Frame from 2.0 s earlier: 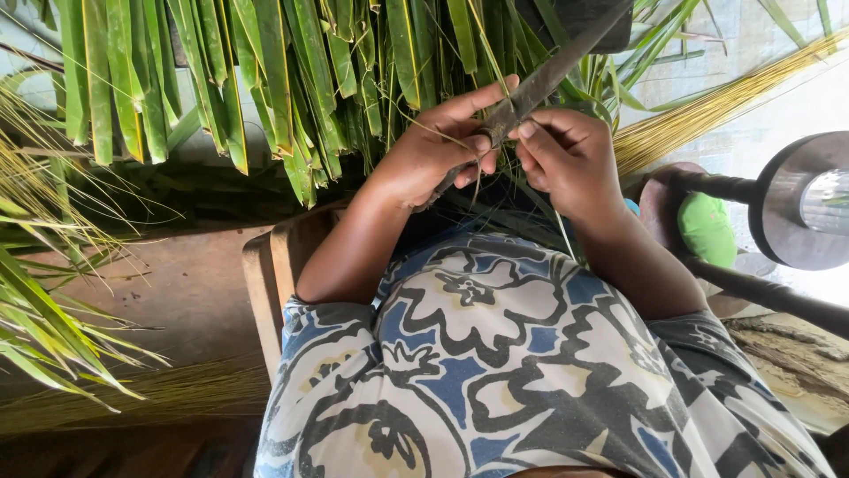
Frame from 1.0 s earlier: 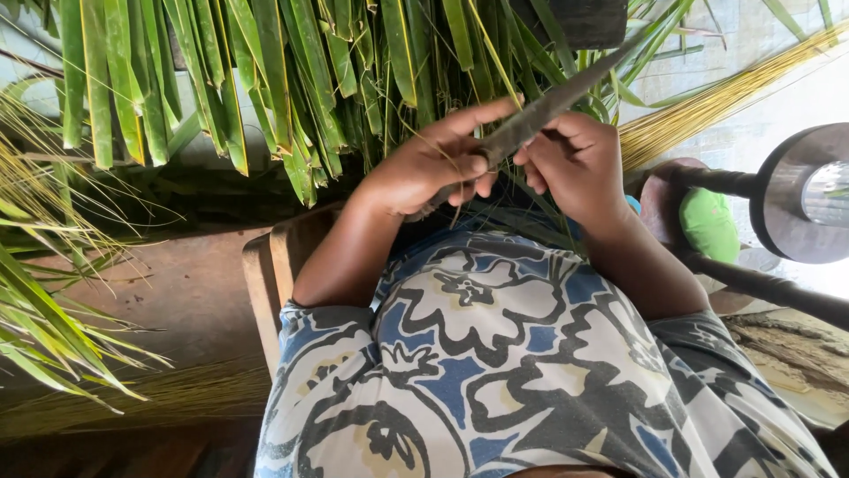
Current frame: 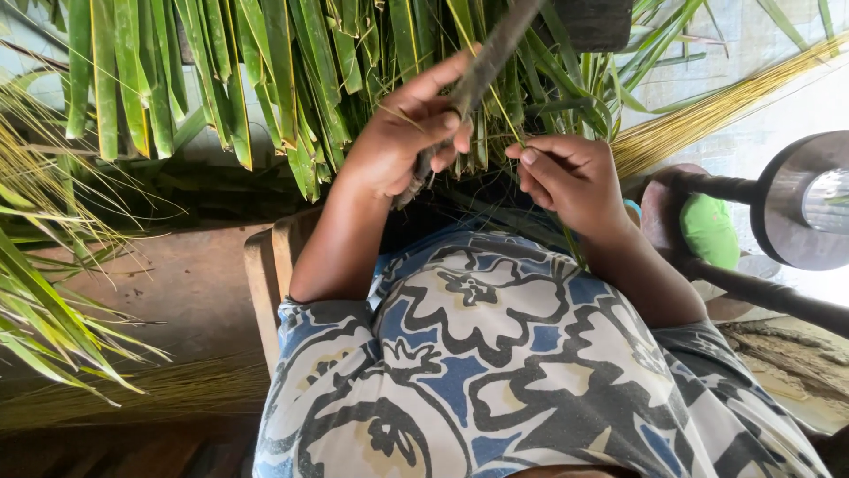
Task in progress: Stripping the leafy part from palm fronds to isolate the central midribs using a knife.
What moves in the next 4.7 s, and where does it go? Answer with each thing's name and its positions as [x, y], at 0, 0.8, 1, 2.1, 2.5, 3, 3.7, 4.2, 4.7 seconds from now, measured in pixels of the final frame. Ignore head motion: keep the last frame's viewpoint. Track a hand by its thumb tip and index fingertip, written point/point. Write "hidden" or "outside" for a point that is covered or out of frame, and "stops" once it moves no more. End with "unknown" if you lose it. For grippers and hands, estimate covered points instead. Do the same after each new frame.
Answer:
long dark knife: [480, 74] [495, 90] [528, 122] [530, 104] [491, 82] [534, 123] [542, 125] [512, 100] [461, 69]
palm leaflet with thin yellow midrib: [507, 117] [516, 114] [518, 106] [519, 114] [514, 120] [527, 99] [528, 106] [521, 124] [511, 119]
left hand: [455, 122]/[461, 54] [468, 136]/[483, 77] [486, 165]/[513, 105] [492, 151]/[507, 86] [470, 122]/[479, 57] [495, 164]/[517, 99] [505, 161]/[526, 106] [490, 134]/[503, 73] [454, 96]/[459, 35]
right hand: [524, 156]/[508, 149] [536, 144]/[517, 138] [534, 134]/[519, 129] [535, 149]/[519, 152] [538, 166]/[521, 169] [540, 141]/[525, 145] [542, 140]/[526, 161] [536, 163]/[519, 152] [538, 174]/[527, 160]

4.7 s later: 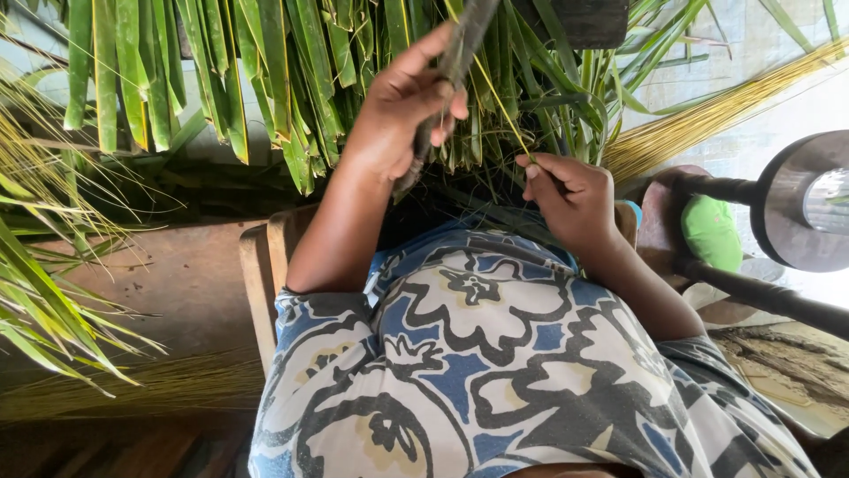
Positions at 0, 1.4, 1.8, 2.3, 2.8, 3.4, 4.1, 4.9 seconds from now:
long dark knife: [454, 64] [522, 119] [501, 92] [437, 61] [532, 128] [532, 126] [494, 91] [475, 85]
palm leaflet with thin yellow midrib: [504, 114] [506, 101] [503, 110] [502, 106] [523, 102] [527, 104] [506, 118] [500, 116]
left hand: [447, 91]/[452, 29] [491, 156]/[504, 97] [475, 129]/[485, 76] [436, 91]/[437, 27] [495, 164]/[519, 100] [493, 157]/[515, 106] [470, 131]/[478, 79] [458, 123]/[472, 76]
right hand: [531, 170]/[520, 156] [516, 132]/[505, 140] [519, 151]/[509, 137] [529, 158]/[519, 148] [531, 125]/[526, 125] [534, 126]/[530, 122] [523, 154]/[528, 143] [523, 155]/[519, 133]

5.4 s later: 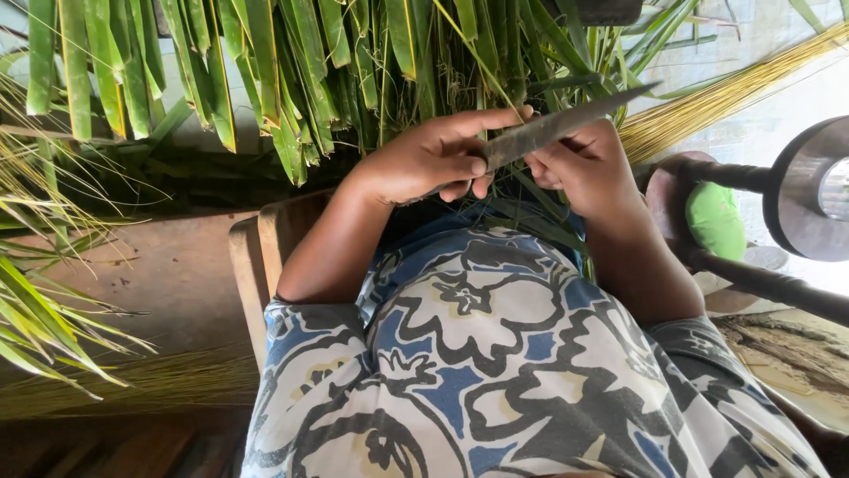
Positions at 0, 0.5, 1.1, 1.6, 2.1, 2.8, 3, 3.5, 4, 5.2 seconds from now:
long dark knife: [528, 138] [535, 118] [460, 65] [510, 97] [523, 111] [448, 67] [418, 55] [508, 95] [527, 122] [544, 133]
palm leaflet with thin yellow midrib: [512, 109] [519, 96] [498, 104] [508, 89] [508, 92] [487, 104] [506, 91] [518, 111] [513, 99] [526, 96]
left hand: [479, 165]/[511, 110] [490, 153]/[513, 100] [442, 103]/[448, 40] [482, 135]/[502, 78] [482, 153]/[501, 89] [432, 105]/[434, 42] [422, 96]/[419, 25] [479, 135]/[499, 81] [493, 165]/[515, 111] [511, 169]/[532, 114]
right hand: [531, 142]/[519, 144] [533, 130]/[523, 146] [529, 161]/[517, 150] [524, 140]/[521, 113] [538, 144]/[514, 142] [535, 175]/[517, 172] [547, 163]/[527, 164] [550, 145]/[525, 153] [558, 133]/[547, 121] [551, 126]/[566, 161]

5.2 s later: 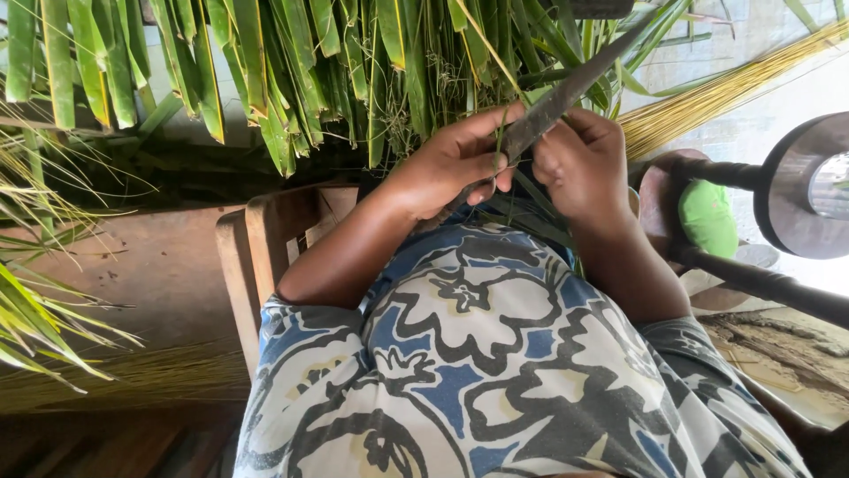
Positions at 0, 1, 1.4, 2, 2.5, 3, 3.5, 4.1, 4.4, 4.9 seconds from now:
long dark knife: [533, 125] [412, 58] [347, 46] [441, 90] [499, 109] [534, 136] [464, 87] [504, 115] [467, 90] [499, 111]
palm leaflet with thin yellow midrib: [515, 88] [486, 99] [504, 87] [670, 146] [635, 146] [599, 193] [609, 200] [615, 209] [629, 201] [619, 214]
left hand: [500, 161]/[521, 106] [415, 84]/[411, 7] [348, 45]/outside [445, 129]/[443, 62] [475, 151]/[493, 94] [485, 179]/[517, 119] [452, 131]/[462, 57] [483, 149]/[499, 75] [459, 126]/[464, 52] [474, 148]/[497, 86]
right hand: [540, 118]/[554, 154] [554, 174]/[537, 179] [615, 188]/[598, 191] [588, 133]/[590, 126] [587, 134]/[577, 111] [550, 144]/[553, 134] [566, 151]/[568, 143] [569, 154]/[573, 146] [577, 152]/[581, 143] [569, 152]/[571, 146]

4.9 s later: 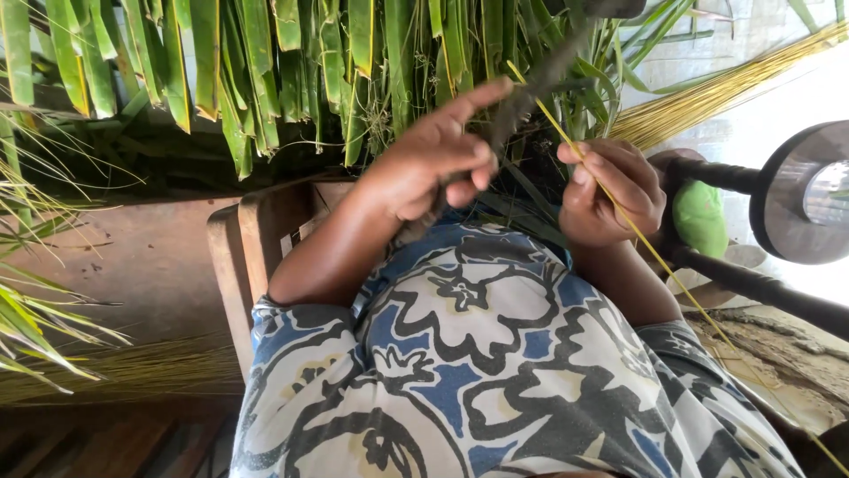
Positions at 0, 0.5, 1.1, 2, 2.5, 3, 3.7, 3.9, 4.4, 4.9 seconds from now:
long dark knife: [512, 114] [547, 142] [497, 80] [561, 156] [523, 122] [465, 89] [493, 97] [490, 98] [514, 113] [515, 124]
palm leaflet with thin yellow midrib: [634, 228] [611, 242] [658, 191] [600, 214] [602, 218] [621, 231] [601, 252] [603, 257] [635, 235] [634, 236]
left hand: [486, 154]/[509, 86] [500, 178]/[528, 118] [490, 124]/[511, 76] [514, 194]/[556, 136] [484, 168]/[513, 96] [457, 142]/[473, 58] [469, 152]/[501, 86] [463, 150]/[490, 73] [477, 165]/[505, 94] [477, 170]/[503, 104]
right hand: [585, 161]/[588, 155] [569, 165]/[573, 159] [581, 134]/[580, 122] [579, 169]/[580, 165] [604, 222]/[606, 219] [618, 233]/[627, 241] [595, 254]/[601, 259] [601, 260]/[605, 267] [605, 183]/[613, 204] [563, 160]/[564, 159]

